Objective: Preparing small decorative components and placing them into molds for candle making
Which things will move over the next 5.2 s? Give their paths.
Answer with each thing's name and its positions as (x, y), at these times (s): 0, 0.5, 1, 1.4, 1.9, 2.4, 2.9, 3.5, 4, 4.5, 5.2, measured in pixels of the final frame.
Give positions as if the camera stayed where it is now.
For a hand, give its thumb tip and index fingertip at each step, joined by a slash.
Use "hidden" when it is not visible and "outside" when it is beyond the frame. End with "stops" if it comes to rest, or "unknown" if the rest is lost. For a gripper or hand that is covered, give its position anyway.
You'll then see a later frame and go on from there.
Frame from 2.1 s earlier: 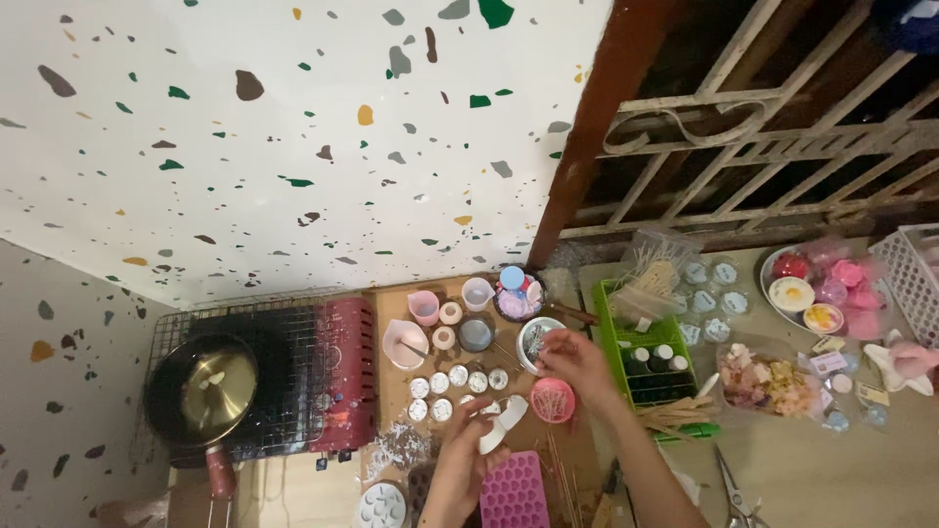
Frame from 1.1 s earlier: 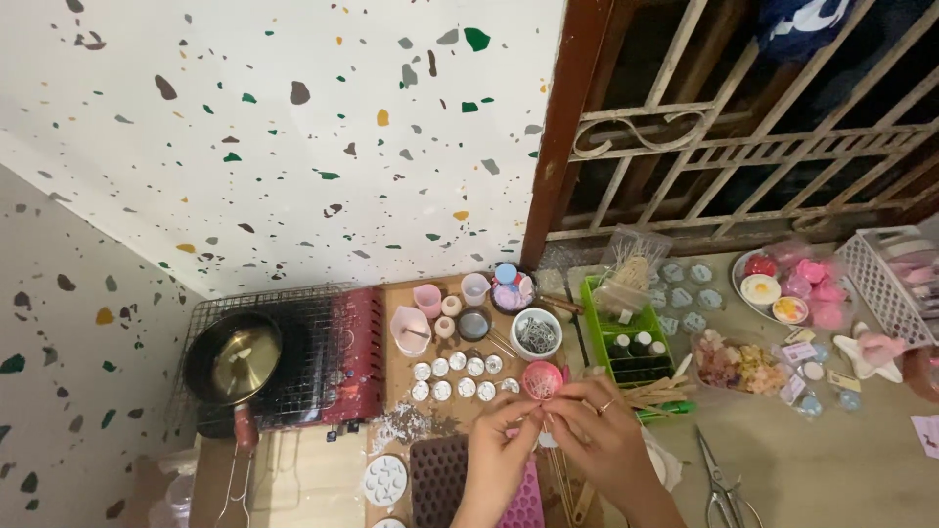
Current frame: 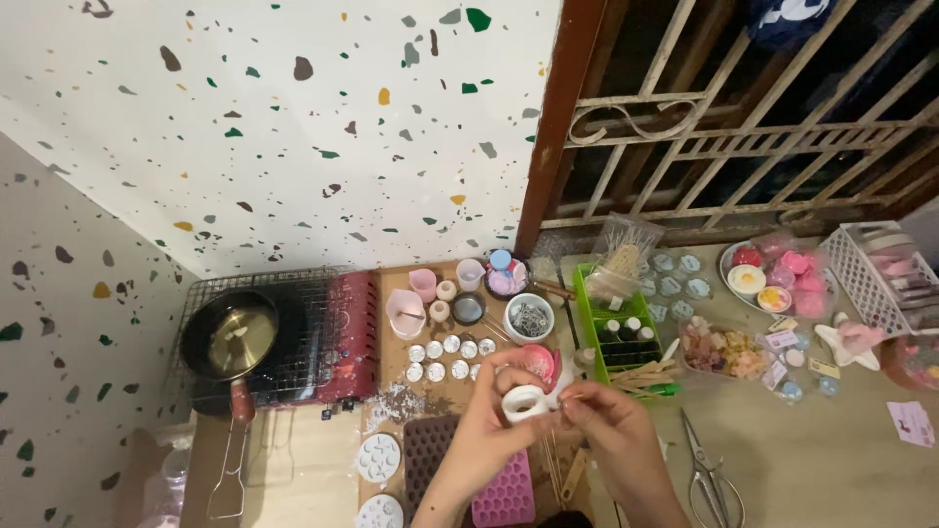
white roll of adhesive dots: (524, 402) (519, 408) (516, 404) (505, 403) (494, 399) (495, 402) (416, 374) (401, 370) (407, 370) stops
small wick with metal tab: (562, 403) (563, 391) (543, 383) (529, 380) (528, 374) (529, 383) (533, 361) (484, 377) stops
left hand: (545, 429)/(528, 356) (528, 437)/(515, 359) (529, 428)/(506, 360) (517, 422)/(500, 363) (501, 412)/(490, 355) (495, 409)/(490, 356) (404, 378)/(398, 344) (389, 374)/(381, 349) (399, 374)/(389, 346) (396, 376)/(388, 346) (403, 374)/(397, 345)
right hand: (572, 410)/(564, 398) (574, 399)/(567, 386) (554, 394)/(556, 379) (537, 394)/(536, 383) (535, 383)/(525, 376) (539, 386)/(524, 381) (534, 369)/(537, 366) (489, 387)/(488, 386) (487, 391)/(486, 384) (487, 389)/(486, 383) (490, 384)/(489, 378)

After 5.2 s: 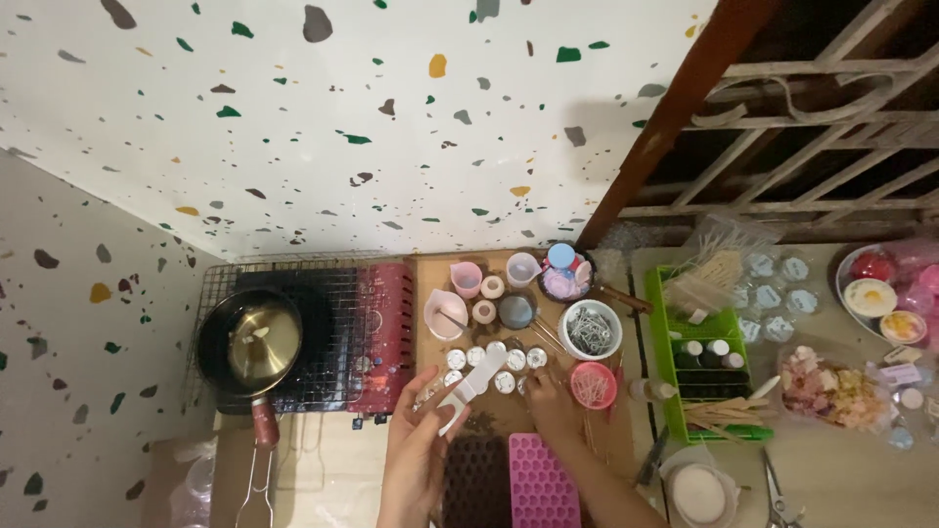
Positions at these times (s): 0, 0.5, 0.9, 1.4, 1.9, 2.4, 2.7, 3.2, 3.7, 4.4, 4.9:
white roll of adhesive dots: (455, 405) (471, 400) (482, 399) (483, 402) (531, 418) (554, 469) (567, 492) (597, 520) outside (613, 521) outside
small wick with metal tab: (525, 384) (551, 387) stops
small wick with metal tab: hidden hidden hidden (595, 326) (587, 363) (583, 439) (594, 465) (622, 493) (636, 510) (640, 520) (655, 491)
left hand: (445, 415)/(436, 371) (459, 408)/(451, 368) (469, 405)/(462, 365) (473, 406)/(465, 369) (526, 410)/(535, 392) (570, 442)/(579, 439) (581, 459)/(594, 466) (606, 490)/(613, 481) (621, 509)/(629, 503) outside/(605, 449) outside/(598, 467)
right hand: (530, 388)/(530, 381) (567, 354)/(571, 361) (603, 339)/(604, 343) (599, 330)/(598, 324) (595, 371)/(605, 335) (602, 468)/(600, 414) (606, 492)/(619, 443) (631, 518)/(642, 483) outside/(643, 520) outside/(639, 525) (671, 500)/(658, 488)

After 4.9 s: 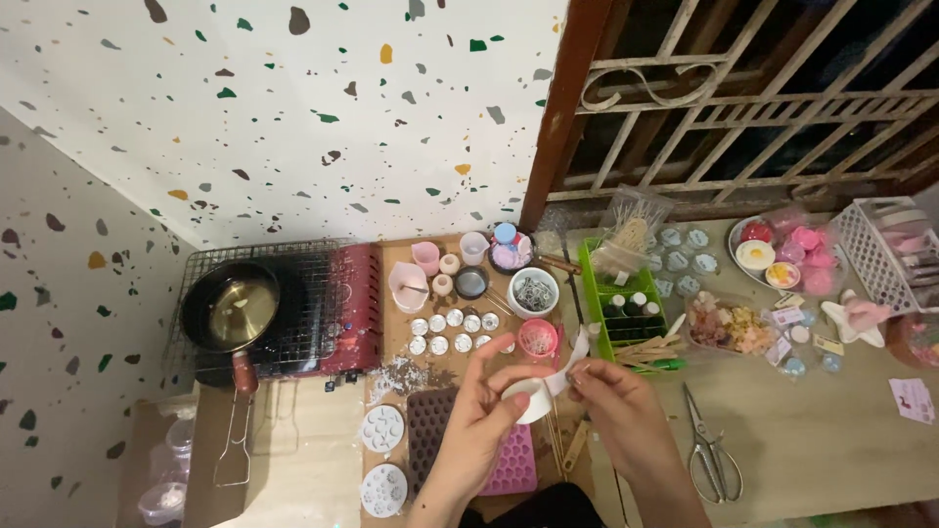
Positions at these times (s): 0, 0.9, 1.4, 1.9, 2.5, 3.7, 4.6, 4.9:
white roll of adhesive dots: (525, 400) (518, 399) (517, 397) (511, 383) (491, 389) (473, 392) (446, 392) (432, 389)
small wick with metal tab: (571, 377) (549, 377) (533, 372) (528, 361) (521, 369) (502, 401) (516, 373) (524, 373)
left hand: (524, 406)/(514, 338) (516, 403)/(503, 342) (512, 401)/(482, 343) (526, 406)/(488, 333) (497, 412)/(471, 328) (469, 414)/(467, 345) (469, 397)/(442, 353) (456, 392)/(435, 356)
right hand: (582, 381)/(573, 375) (559, 384)/(555, 373) (538, 382)/(540, 369) (536, 369)/(534, 358) (530, 371)/(535, 375) (512, 398)/(529, 403) (525, 370)/(524, 374) (526, 362)/(513, 371)

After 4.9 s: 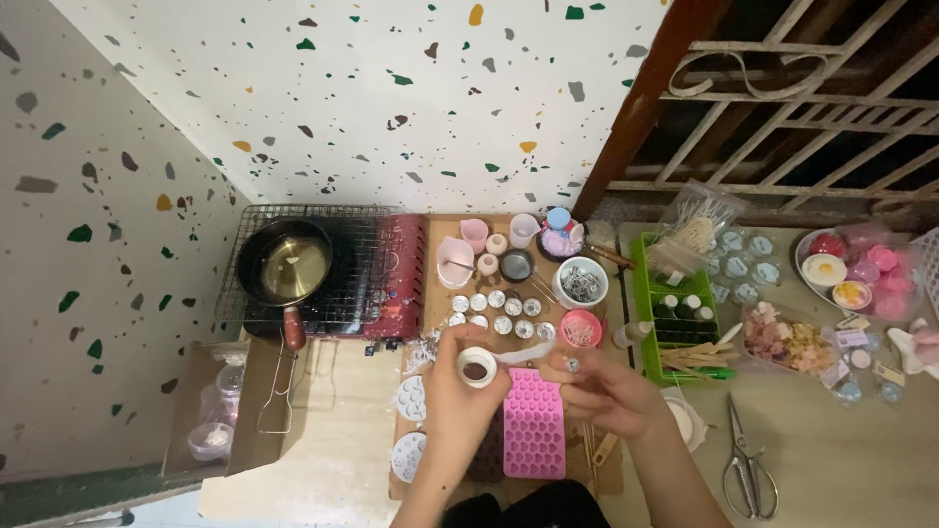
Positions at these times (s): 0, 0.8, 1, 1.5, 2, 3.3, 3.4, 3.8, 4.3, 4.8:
white roll of adhesive dots: (475, 368) (382, 362) (366, 362) (369, 362) (373, 361) (507, 371) (509, 374) (511, 387) (520, 379) (506, 374)
small wick with metal tab: (571, 364) (521, 313) (514, 316) (513, 301) (517, 299) (521, 334) (525, 339) (530, 355) (535, 339) (524, 334)
small silver tealight cup: (512, 307) (512, 307) (512, 307) (512, 307) (514, 297) (522, 331) (526, 337) (532, 354) (537, 337) (524, 333)
left hand: (499, 374)/(481, 336) (398, 355)/(386, 340) (373, 362)/(361, 351) (377, 358)/(367, 349) (384, 356)/(374, 347) (516, 351)/(534, 328) (516, 356)/(534, 330) (523, 363)/(540, 342) (525, 343)/(535, 342) (508, 337)/(517, 342)
right hand: (574, 353)/(559, 361) (527, 318)/(527, 313) (520, 327)/(519, 320) (525, 319)/(522, 312) (527, 316)/(528, 312) (536, 351)/(535, 341) (539, 354)/(536, 345) (540, 364)/(540, 354) (540, 353)/(543, 342) (527, 351)/(529, 345)

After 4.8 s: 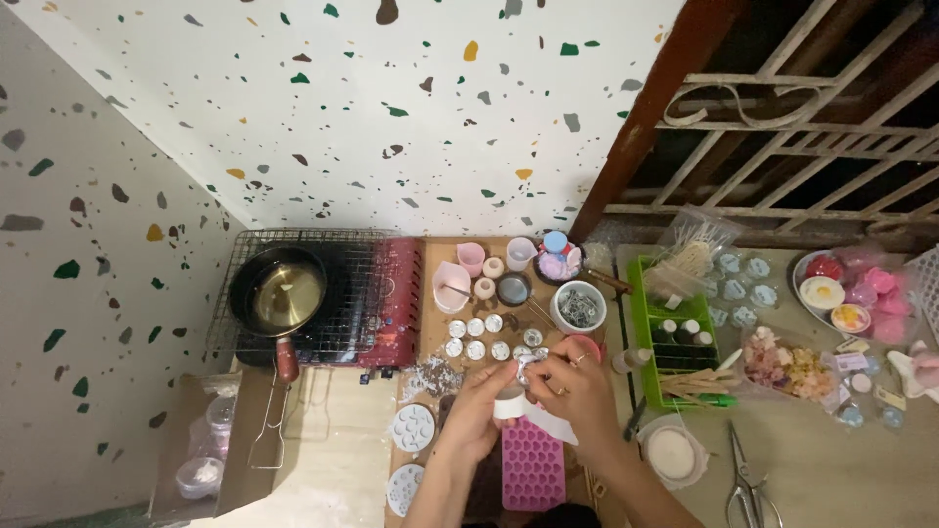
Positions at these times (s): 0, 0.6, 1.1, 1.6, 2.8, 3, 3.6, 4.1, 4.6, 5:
white roll of adhesive dots: (509, 403) (505, 402) (462, 379) (468, 351) (535, 361) (549, 369) (583, 403) (594, 397) (591, 401) (578, 401)
small wick with metal tab: (528, 367) (518, 366) (518, 333) stops
small wick with metal tab: hidden hidden hidden hidden (568, 327) (566, 343) (597, 377) (617, 408) (613, 398) (626, 381)
small silver tealight cup: (528, 367) (518, 367) (518, 333) stops
left hand: (510, 366)/(520, 370) (506, 368)/(512, 374) (451, 359)/(467, 351) (458, 348)/(467, 325) (535, 351)/(552, 344) (552, 349)/(566, 351) (581, 375)/(597, 381) (601, 422)/(600, 338) (613, 430)/(605, 345) (583, 430)/(575, 340)
right hand: (530, 380)/(532, 374) (530, 372)/(529, 361) (524, 340)/(530, 341) (593, 324)/(591, 322) (577, 332)/(593, 310) (579, 350)/(597, 325) (612, 394)/(607, 380) (622, 426)/(617, 417) (624, 413)/(615, 396) (641, 392)/(628, 377)

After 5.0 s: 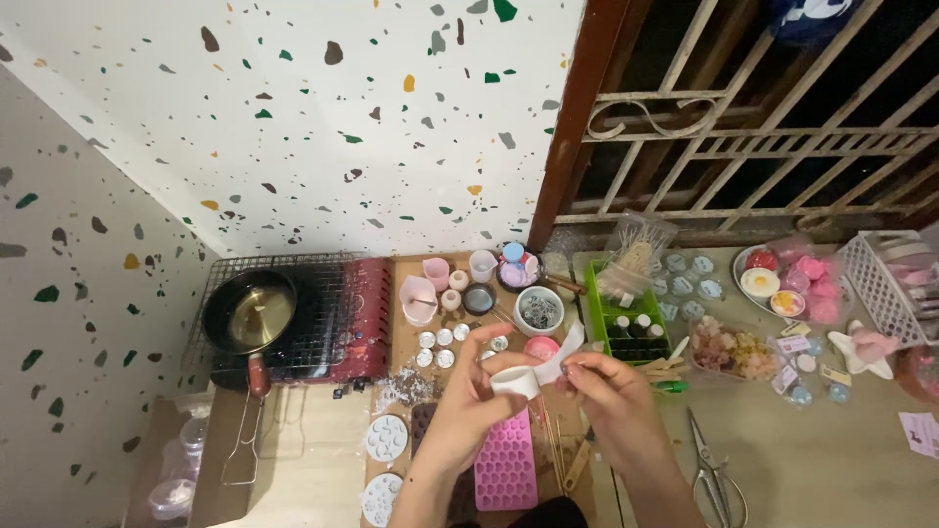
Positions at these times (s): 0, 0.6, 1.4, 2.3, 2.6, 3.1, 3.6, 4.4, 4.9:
white roll of adhesive dots: (514, 383) (514, 382) (518, 383) (500, 399) (488, 402) (418, 358) (422, 307) (422, 308) (423, 316)
small wick with metal tab: (565, 367) (551, 365) (538, 364) (539, 375) (539, 386) (538, 338) (489, 377) (492, 377) hidden
left hand: (518, 408)/(509, 329) (507, 403)/(503, 331) (524, 399)/(500, 341) (500, 414)/(498, 341) (483, 415)/(490, 341) (413, 360)/(400, 309) (400, 301)/(402, 266) (403, 303)/(401, 272) (408, 313)/(402, 280)
right hand: (578, 375)/(566, 363) (557, 373)/(553, 362) (546, 377)/(547, 363) (549, 380)/(536, 370) (546, 388)/(516, 382) (544, 340)/(553, 344) (493, 380)/(492, 371) (485, 377)/(489, 376) (493, 381)/(493, 378)

